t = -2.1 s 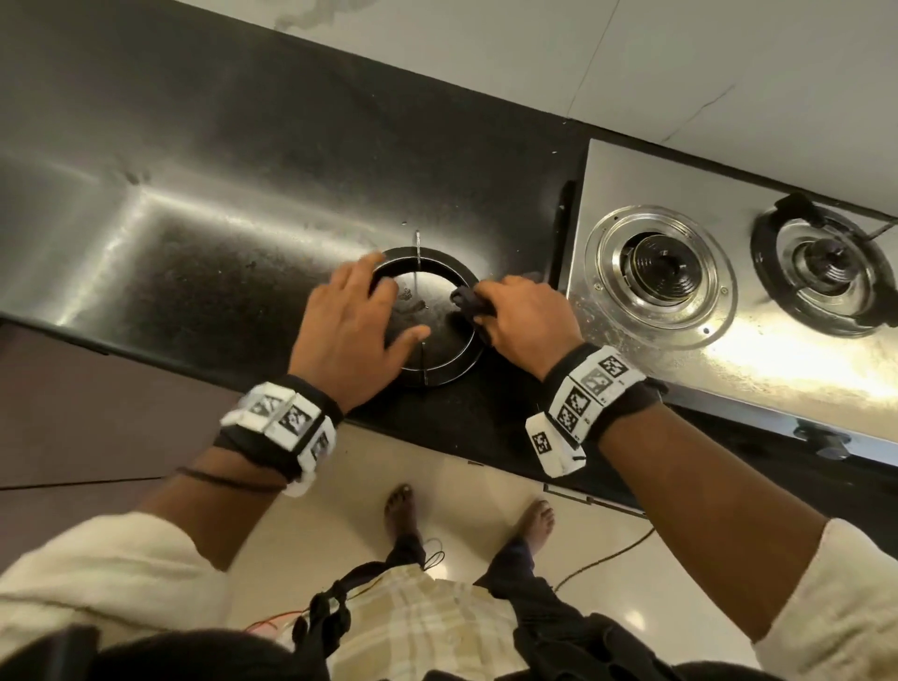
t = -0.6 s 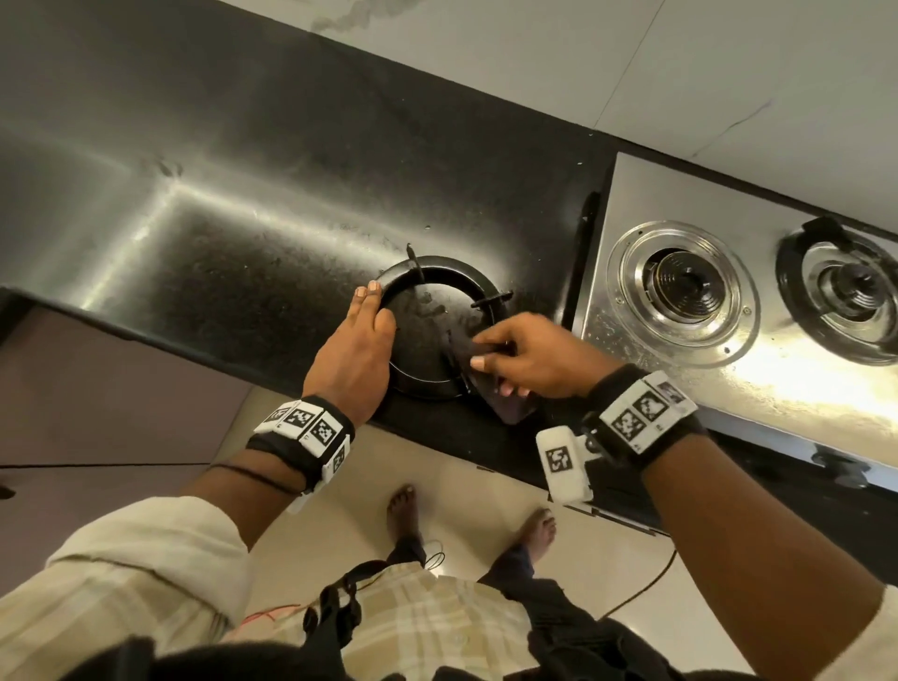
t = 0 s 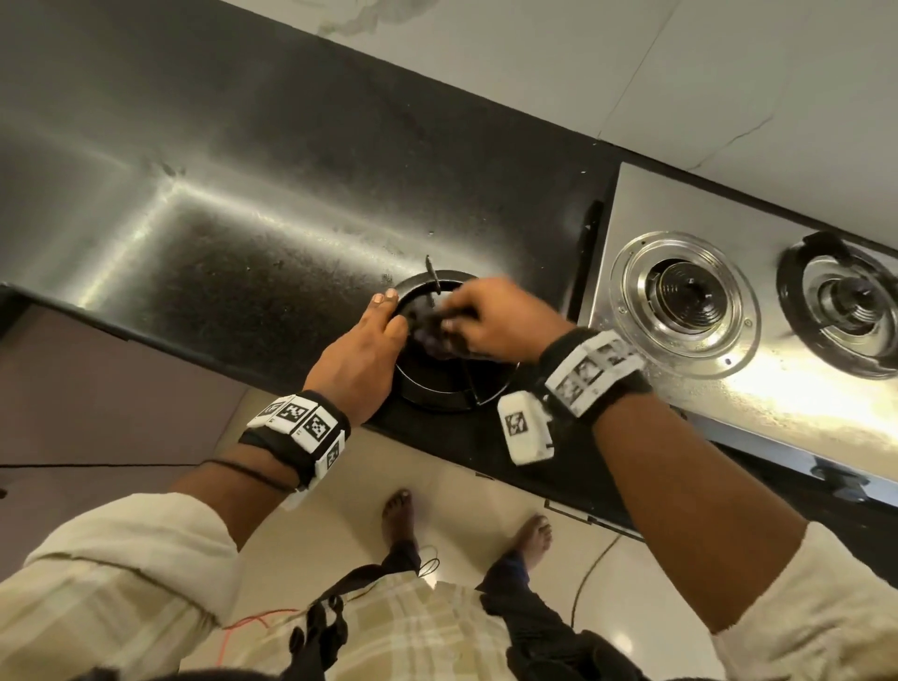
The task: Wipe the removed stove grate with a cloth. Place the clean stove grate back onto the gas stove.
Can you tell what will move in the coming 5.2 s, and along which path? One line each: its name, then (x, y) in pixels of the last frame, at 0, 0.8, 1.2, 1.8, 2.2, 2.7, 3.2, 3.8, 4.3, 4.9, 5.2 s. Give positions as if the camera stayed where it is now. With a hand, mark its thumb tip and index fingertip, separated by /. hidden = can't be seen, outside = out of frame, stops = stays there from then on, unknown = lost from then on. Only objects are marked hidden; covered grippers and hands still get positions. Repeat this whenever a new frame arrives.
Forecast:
black round stove grate: (449, 341) (433, 349) (446, 358) (455, 344) (427, 277) (671, 267) (740, 306) (700, 306) (695, 309) (708, 311) (698, 304)
dark purple cloth: (432, 326) (417, 243) (417, 254) (605, 220) (682, 295) outside outside (817, 382) (797, 385) (772, 389) (770, 346)
left hand: (387, 347)/(400, 331) (407, 343)/(375, 348) (413, 345)/(380, 353) (409, 355)/(392, 357) (393, 286)/(393, 268) (624, 247)/(615, 248) (700, 297)/(693, 293) (660, 305)/(654, 308) (660, 263)/(632, 240) (648, 326)/(652, 321) (658, 306)/(661, 292)
right hand: (447, 322)/(432, 321) (388, 314)/(375, 328) (432, 237)/(439, 248) (646, 126)/(618, 140) (735, 162)/(707, 186) outside outside (777, 288)/(772, 279) (780, 335)/(775, 343) (762, 307)/(769, 334) (771, 271)/(761, 258)

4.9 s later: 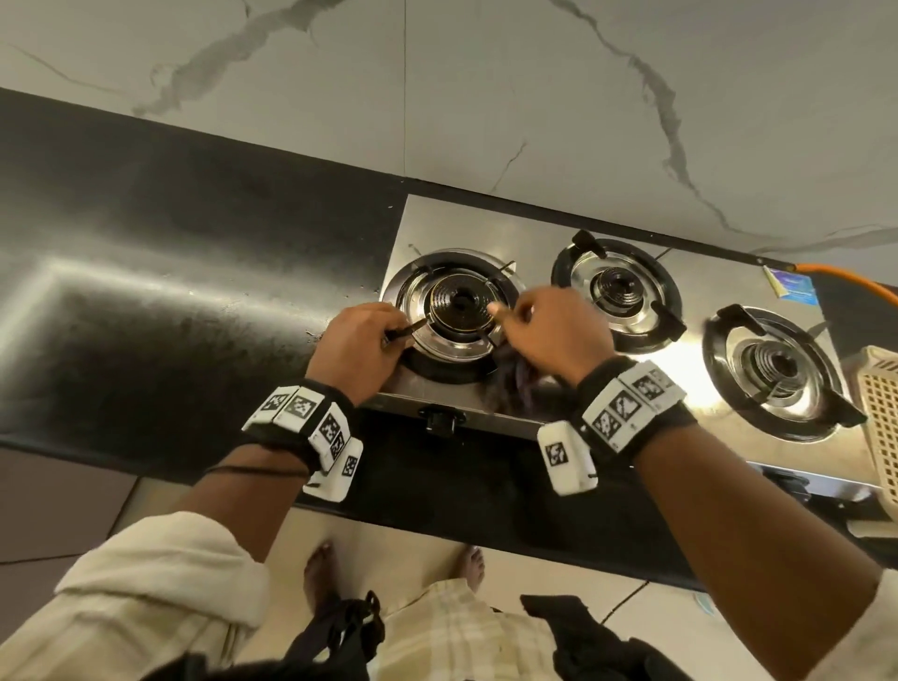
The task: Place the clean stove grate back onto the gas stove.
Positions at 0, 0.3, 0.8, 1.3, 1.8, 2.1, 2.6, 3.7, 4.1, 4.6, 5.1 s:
black round stove grate: (455, 315) (458, 309) (461, 312) (478, 254) (485, 244) (464, 263) (456, 258) (454, 284) (453, 296) (459, 312) (461, 312)
dark purple cloth: (522, 376) (536, 338) (545, 344) (585, 323) (590, 333) (580, 335) (571, 326) hidden hidden (547, 382) (553, 387)
left hand: (405, 336)/(411, 331) (414, 316)/(417, 303) (406, 304)/(410, 301) (410, 216)/(413, 210) (412, 205)/(413, 208) (396, 236)/(395, 232) (397, 212)/(403, 215) (401, 265)/(403, 265) (403, 290)/(403, 291) (399, 321)/(402, 316) (411, 326)/(414, 321)
right hand: (492, 304)/(516, 327) (515, 272)/(513, 261) (520, 283)/(527, 286) (541, 241)/(546, 248) (554, 242)/(551, 264) (524, 244)/(526, 255) (511, 214)/(525, 254) (481, 281)/(502, 292) (479, 304)/(494, 306) (533, 336)/(547, 336) (545, 335)/(553, 341)

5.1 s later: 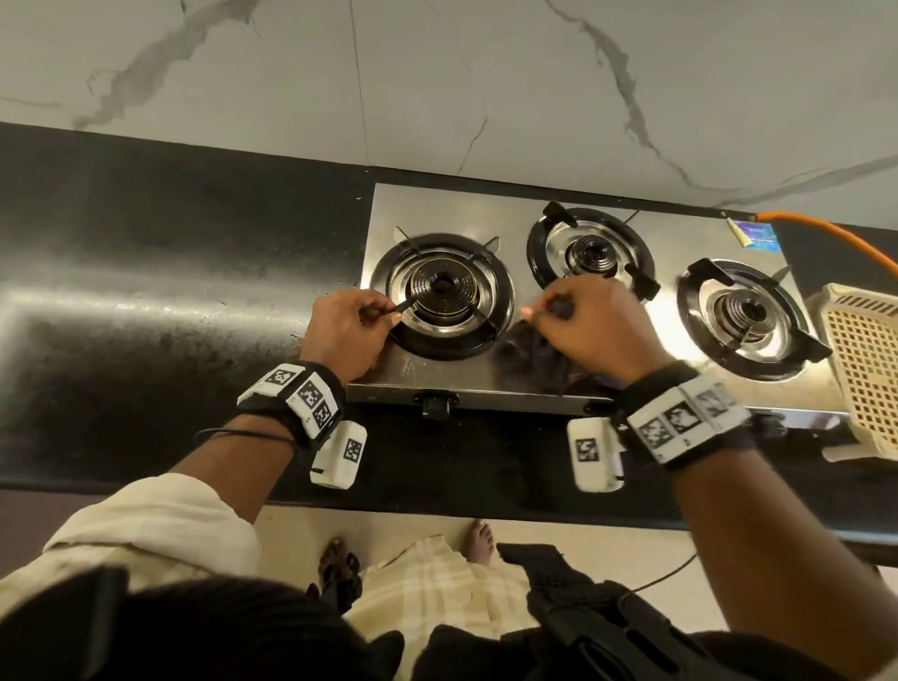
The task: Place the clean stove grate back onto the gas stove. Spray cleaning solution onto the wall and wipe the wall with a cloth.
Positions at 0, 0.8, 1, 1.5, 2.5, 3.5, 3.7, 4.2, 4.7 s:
dark purple cloth: (540, 358) (551, 347) (569, 349) (564, 356) (729, 401) (891, 389) (890, 388) (897, 377) (897, 377)
left hand: (395, 316)/(398, 310) (420, 317)/(407, 287) (532, 322)/(519, 295) (577, 351)/(588, 322) (767, 415)/(783, 378) outside outside/(897, 396) outside (847, 263)/(830, 245)
right hand: (526, 309)/(535, 313) (548, 302)/(545, 303) (618, 254)/(594, 266) (618, 374)/(636, 329) (803, 432)/(797, 395) outside outside outside outside

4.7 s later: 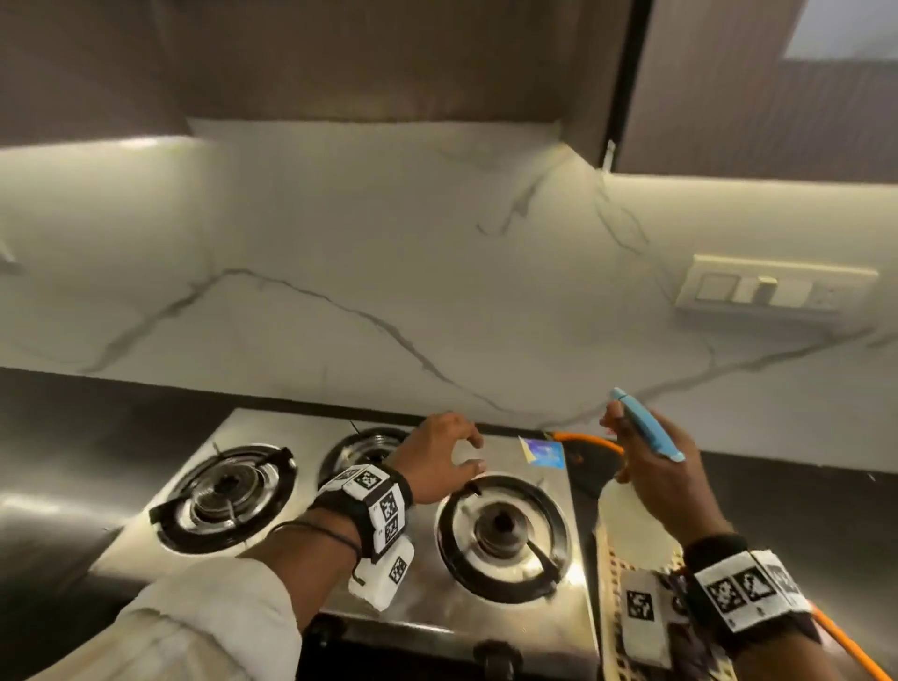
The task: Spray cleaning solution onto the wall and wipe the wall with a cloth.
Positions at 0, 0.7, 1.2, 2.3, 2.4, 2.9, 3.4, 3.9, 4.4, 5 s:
spray bottle with blue and pink trigger: (638, 491) (343, 336) (441, 301) (354, 385) (369, 393) (495, 430) (367, 432) (401, 437) (500, 454) (479, 332)
left hand: (481, 465)/(477, 451) (253, 285)/(241, 246) (292, 254)/(277, 205) (273, 321)/(267, 280) (278, 334)/(276, 292) (330, 371)/(335, 332) (274, 429)/(268, 426) (266, 439)/(259, 439) (263, 431)/(268, 429) (261, 436)/(264, 441)
right hand: (615, 407)/(603, 417) (291, 260)/(300, 286) (421, 207)/(430, 225) (311, 309)/(317, 336) (335, 316)/(337, 340) (478, 345)/(475, 380) (318, 355)/(334, 387) (357, 363)/(369, 391) (499, 374)/(488, 403) (483, 234)/(464, 267)

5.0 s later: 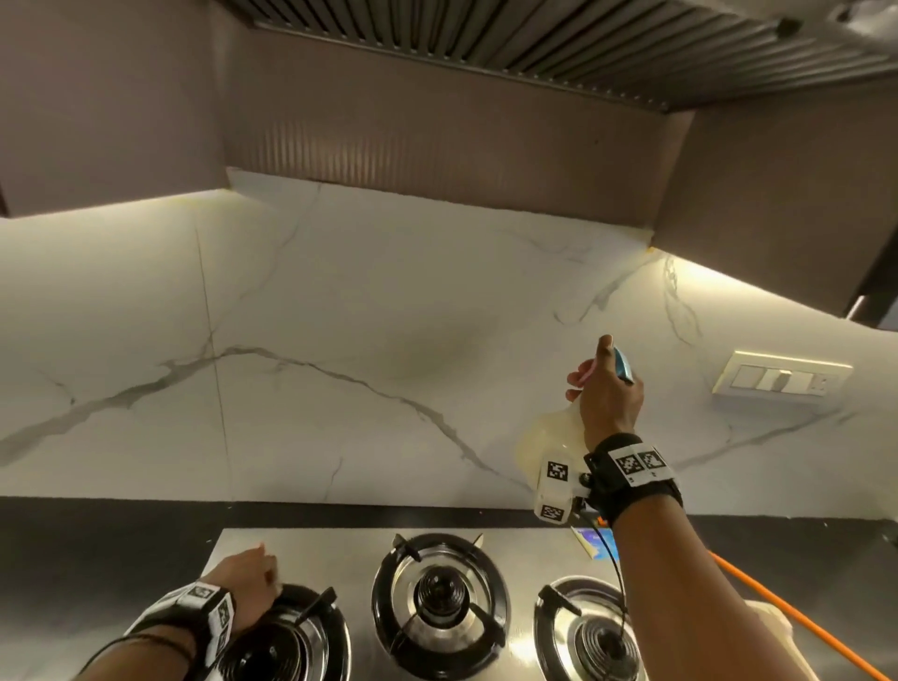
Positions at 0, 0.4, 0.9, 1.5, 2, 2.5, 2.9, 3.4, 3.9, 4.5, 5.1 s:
spray bottle with blue and pink trigger: (565, 428) (442, 422) (383, 427) (513, 447) (360, 526) (526, 593) (669, 658) outside outside outside outside
left hand: (278, 572)/(277, 575) (282, 571)/(277, 568) (286, 576)/(273, 574) (291, 583)/(278, 583) (292, 592)/(276, 588) (318, 568)/(302, 534) outside/(581, 596) outside outside outside (838, 673)/(833, 661)
right hand: (609, 338)/(580, 368) (446, 315)/(435, 349) (403, 321)/(389, 358) (540, 358)/(526, 381) (367, 412)/(358, 453) (541, 473)/(531, 502) (643, 545)/(610, 568) outside/(745, 665) outside outside outside/(851, 645)

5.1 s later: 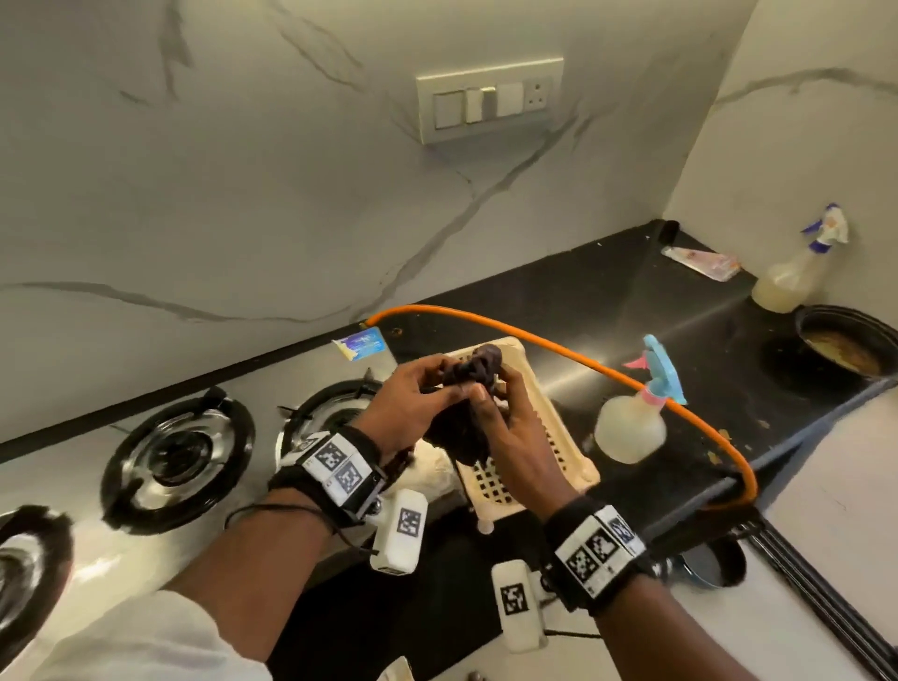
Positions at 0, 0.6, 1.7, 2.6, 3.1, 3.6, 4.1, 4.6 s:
dark purple cloth: (466, 404) (126, 368) outside outside outside outside outside outside
left hand: (470, 385)/(473, 376) outside/(15, 319) outside outside outside outside outside outside
right hand: (474, 388)/(479, 358) (48, 347)/(23, 320) outside outside outside outside outside outside

